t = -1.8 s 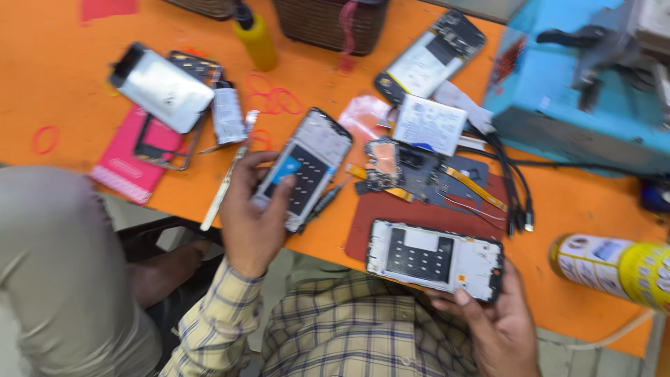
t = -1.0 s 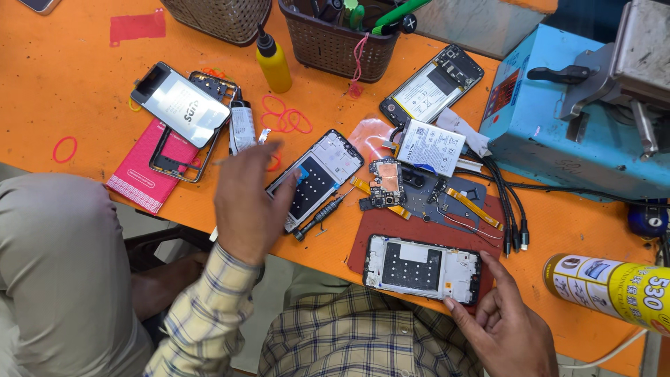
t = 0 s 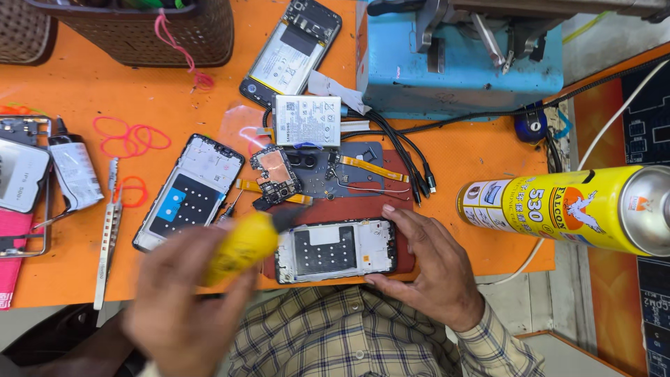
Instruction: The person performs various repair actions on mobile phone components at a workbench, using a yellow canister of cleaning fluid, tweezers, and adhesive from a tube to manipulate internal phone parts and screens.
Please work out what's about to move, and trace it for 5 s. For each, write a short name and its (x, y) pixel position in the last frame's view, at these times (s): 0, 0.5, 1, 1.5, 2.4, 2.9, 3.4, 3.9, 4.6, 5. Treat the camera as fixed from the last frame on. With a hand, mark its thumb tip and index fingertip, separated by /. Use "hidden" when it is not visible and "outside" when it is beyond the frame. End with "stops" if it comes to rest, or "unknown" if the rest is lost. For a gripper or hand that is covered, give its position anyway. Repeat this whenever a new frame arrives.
phone frame with white patch: (335, 250) (335, 248) (335, 249) (337, 252) (341, 256) (342, 253) (341, 253) (342, 253) (351, 246) (351, 246)
yellow squeeze bottle with needle tip: (243, 243) (308, 252) (311, 252) (290, 259) (292, 295) (317, 293) (317, 291) (299, 294) (257, 296) (107, 134)
left hand: (252, 263)/(218, 230) (299, 280)/(302, 245) (301, 275)/(308, 246) (295, 277)/(273, 243) (286, 295)/(284, 290) (317, 305)/(323, 296) (323, 307)/(324, 298) (301, 307)/(305, 297) (273, 313)/(233, 280) (129, 153)/(48, 117)
right hand: (371, 279)/(390, 206) (369, 283)/(393, 206) (369, 287)/(391, 207) (374, 283)/(395, 219) (386, 261)/(399, 252) (385, 256)/(397, 248) (386, 258)/(397, 249) (384, 258)/(397, 249) (394, 252)/(406, 239) (392, 244)/(399, 218)

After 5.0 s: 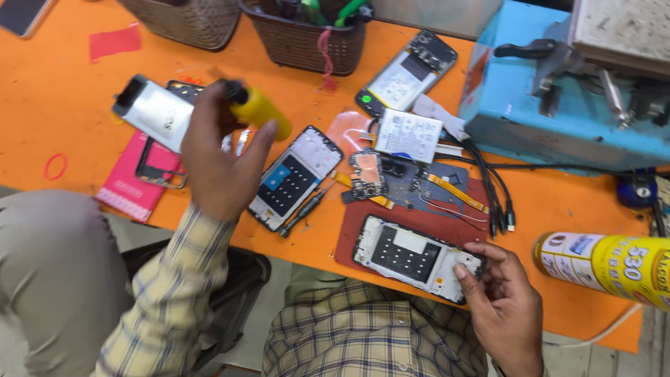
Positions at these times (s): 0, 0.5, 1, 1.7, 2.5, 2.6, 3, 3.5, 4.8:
phone frame with white patch: (419, 259) (411, 252) (406, 252) (416, 254) (416, 254) (416, 256) (392, 248) stops
yellow squeeze bottle with needle tip: (258, 110) (284, 86) (285, 96) stops
metal tweezers: (241, 188) (230, 185) (220, 182) (392, 327) (358, 317) (338, 312) (307, 307) (368, 352) (391, 297)
left hand: (271, 128)/(234, 88) (293, 106)/(267, 71) (232, 195)/(217, 181) (376, 333)/(375, 316) (382, 316)/(381, 298) (367, 306)/(360, 292) (325, 299)/(316, 289) (409, 363)/(399, 335) (413, 279)/(407, 270)
right hand: (459, 270)/(471, 247) (450, 258)/(464, 236) (452, 261)/(469, 239) (444, 350)/(445, 310) (448, 308)/(491, 251) (438, 307)/(473, 241) (410, 302)/(450, 241) (426, 345)/(431, 339) (428, 259)/(442, 238)

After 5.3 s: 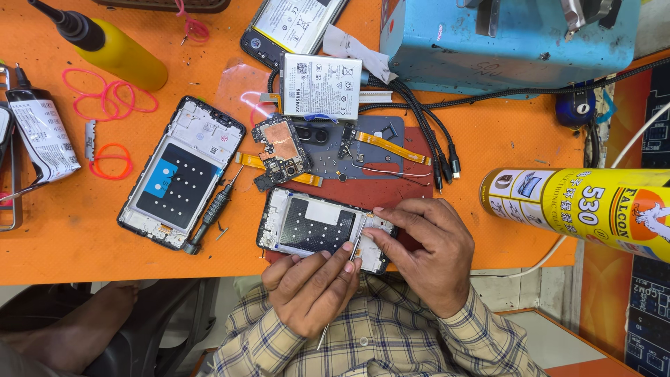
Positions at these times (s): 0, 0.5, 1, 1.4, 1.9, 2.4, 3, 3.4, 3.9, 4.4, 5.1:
left hand: (354, 260)/(348, 268) (348, 276)/(347, 266) (351, 277)/(345, 282) (349, 272)/(346, 277) (348, 272)/(343, 277) (349, 272)/(342, 275) stops

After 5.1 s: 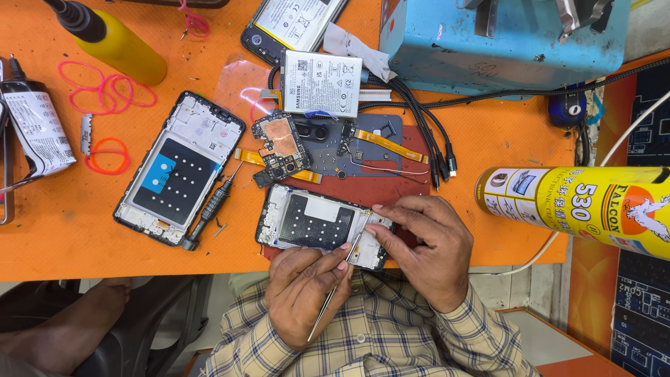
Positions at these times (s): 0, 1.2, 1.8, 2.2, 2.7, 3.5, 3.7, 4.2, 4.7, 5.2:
phone frame with white patch: (326, 227) (324, 227) (323, 226) (323, 226) (326, 225) (348, 220) (347, 223) (341, 240) (352, 239) (377, 251)
metal tweezers: (335, 283) (332, 282) (334, 280) (331, 281) (324, 282) (263, 321) (191, 349) (129, 319) (286, 335) (251, 328)
left hand: (349, 271)/(341, 266) (348, 269)/(337, 268) (349, 270)/(338, 266) (347, 269)/(333, 267) (340, 271)/(325, 267) (291, 304)/(267, 304) (221, 314)/(185, 319) (114, 314)/(75, 325) (297, 325)/(274, 315) (247, 334)/(254, 320)
right hand: (371, 230)/(381, 205) (371, 230)/(381, 205) (373, 223)/(378, 207) (376, 216)/(381, 205) (372, 254)/(397, 198) (380, 243)/(405, 208) (385, 234)/(407, 211) (383, 244)/(397, 234) (387, 242)/(405, 229) (410, 268)/(428, 261)

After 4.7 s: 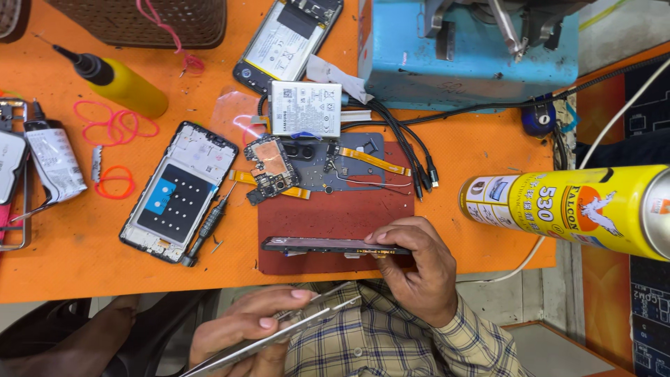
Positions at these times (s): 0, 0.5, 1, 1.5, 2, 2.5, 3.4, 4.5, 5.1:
phone frame with white patch: (337, 247) (360, 257) (413, 254) (394, 254) (375, 268) (369, 256) stops
metal tweezers: (274, 335) (246, 336) (362, 324) (371, 336) (324, 312) (229, 314) (280, 342) (255, 323) (267, 293)
left hand: (284, 326)/(263, 316) (243, 343)/(249, 328) (399, 353)/(352, 324) (372, 332)/(369, 302) (313, 314)/(322, 286) (274, 294)/(250, 262) (319, 306)/(295, 298) (301, 295)/(283, 290) (302, 288)/(288, 277)
right hand: (372, 250)/(385, 236) (394, 274)/(409, 264) (388, 300)/(418, 316) (354, 314)/(388, 313) (347, 292)/(373, 259) (343, 266)/(353, 238) (345, 270)/(354, 240) (349, 270)/(356, 247) (348, 271)/(357, 248)

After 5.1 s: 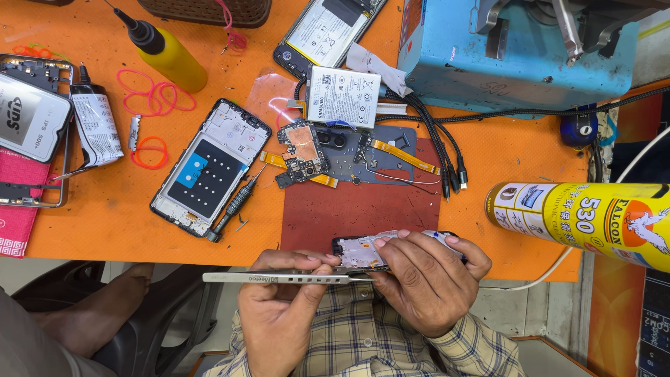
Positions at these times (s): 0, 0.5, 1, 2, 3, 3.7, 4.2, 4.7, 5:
metal tweezers: (288, 279) (293, 277) (293, 276) (321, 309) (284, 308) (291, 329) (291, 322) (303, 317) (306, 310)
left hand: (324, 277)/(311, 265) (328, 279)/(315, 266) (327, 277)/(315, 265) (343, 286)/(344, 259) (299, 291)/(297, 270) (333, 313)/(320, 300) (339, 305)/(325, 285) (362, 301)/(344, 279) (359, 299)/(343, 276)
right hand: (371, 266)/(383, 244) (371, 273)/(387, 251) (378, 273)/(383, 257) (379, 277)/(386, 262) (405, 263)/(411, 246) (403, 266)/(410, 250) (401, 267)/(410, 251) (398, 269)/(408, 250) (393, 273)/(405, 253)

